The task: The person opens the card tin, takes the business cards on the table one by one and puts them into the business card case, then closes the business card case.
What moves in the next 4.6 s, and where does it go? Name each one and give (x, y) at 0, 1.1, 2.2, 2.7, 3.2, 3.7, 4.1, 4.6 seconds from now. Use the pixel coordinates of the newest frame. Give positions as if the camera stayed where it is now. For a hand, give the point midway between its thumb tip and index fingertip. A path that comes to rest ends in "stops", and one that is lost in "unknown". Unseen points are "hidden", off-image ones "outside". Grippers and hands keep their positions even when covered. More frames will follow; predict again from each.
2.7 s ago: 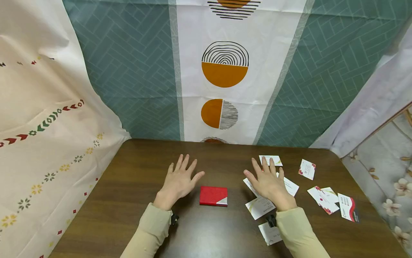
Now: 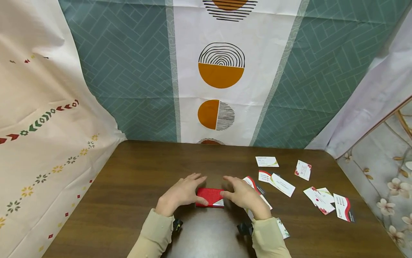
left hand: (205, 190) (202, 200) (201, 199) (202, 199) (202, 198) (201, 188) (200, 180) (200, 178)
right hand: (220, 185) (217, 199) (217, 199) (217, 198) (215, 198) (216, 197) (217, 194) (218, 193)

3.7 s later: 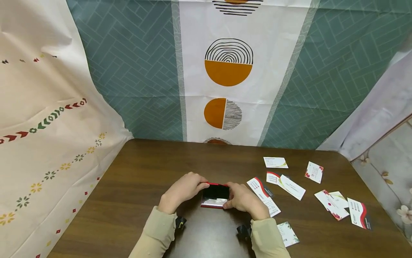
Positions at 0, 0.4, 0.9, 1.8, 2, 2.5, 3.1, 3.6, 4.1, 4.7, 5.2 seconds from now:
left hand: (206, 188) (206, 180) (205, 178) (206, 187) (206, 189) (206, 192) (206, 193) unknown
right hand: (222, 199) (223, 195) (224, 194) (223, 194) (223, 194) (226, 194) (242, 187) (259, 188) (261, 193) (261, 194) (263, 189)

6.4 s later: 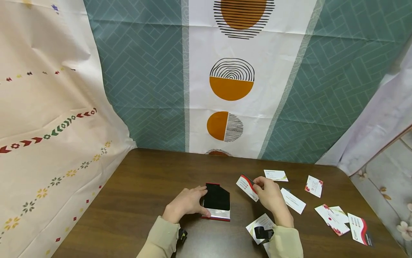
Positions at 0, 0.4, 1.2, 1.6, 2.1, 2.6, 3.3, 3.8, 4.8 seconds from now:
business card with red and black wave: (248, 188) (234, 189) (219, 194) (217, 197) (217, 202) (216, 206) stops
right hand: (252, 185) (236, 185) (221, 188) (218, 191) (217, 198) (216, 203) (216, 206) (216, 197) (257, 170)

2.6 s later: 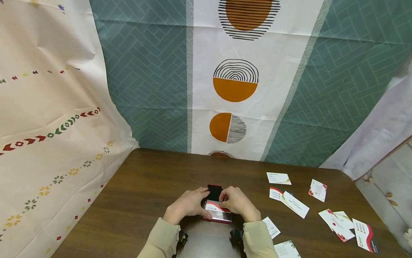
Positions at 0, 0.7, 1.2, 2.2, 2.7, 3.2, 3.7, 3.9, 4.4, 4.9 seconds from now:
white business card with gold curve: (279, 178) (279, 178) (279, 178) (277, 178) (276, 178) (279, 180) (280, 182) (278, 179) (268, 176) (252, 181)
right hand: (218, 205) (218, 208) (218, 199) (260, 173) (272, 177) (276, 181) (278, 178) (278, 175) (269, 173) (255, 178)

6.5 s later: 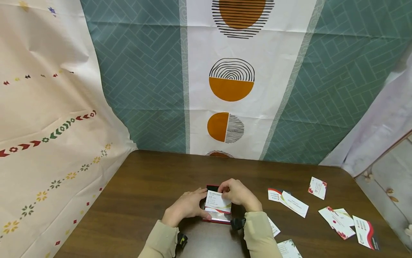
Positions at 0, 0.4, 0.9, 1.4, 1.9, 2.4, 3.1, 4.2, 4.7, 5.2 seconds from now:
white business card with gold curve: (218, 201) (218, 205) (218, 210) stops
white business card with gold curve: (294, 204) (294, 204) (294, 204) (294, 204) (294, 204) (294, 204) (294, 204) (291, 208) (292, 206) (268, 199)
right hand: (220, 196) (220, 201) (219, 206) (219, 207) (219, 197) (247, 181) (289, 191) (292, 203) (290, 202) (273, 193)

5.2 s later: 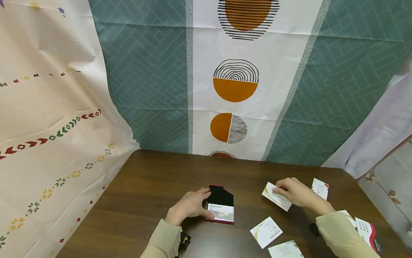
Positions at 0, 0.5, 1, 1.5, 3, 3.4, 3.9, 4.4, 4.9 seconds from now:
white business card with gold curve: (277, 196) (254, 188) (234, 189) (226, 191) (221, 205) (221, 206) (220, 208) stops
right hand: (276, 194) (251, 185) (233, 184) (226, 186) (219, 201) (219, 203) (219, 206) stops

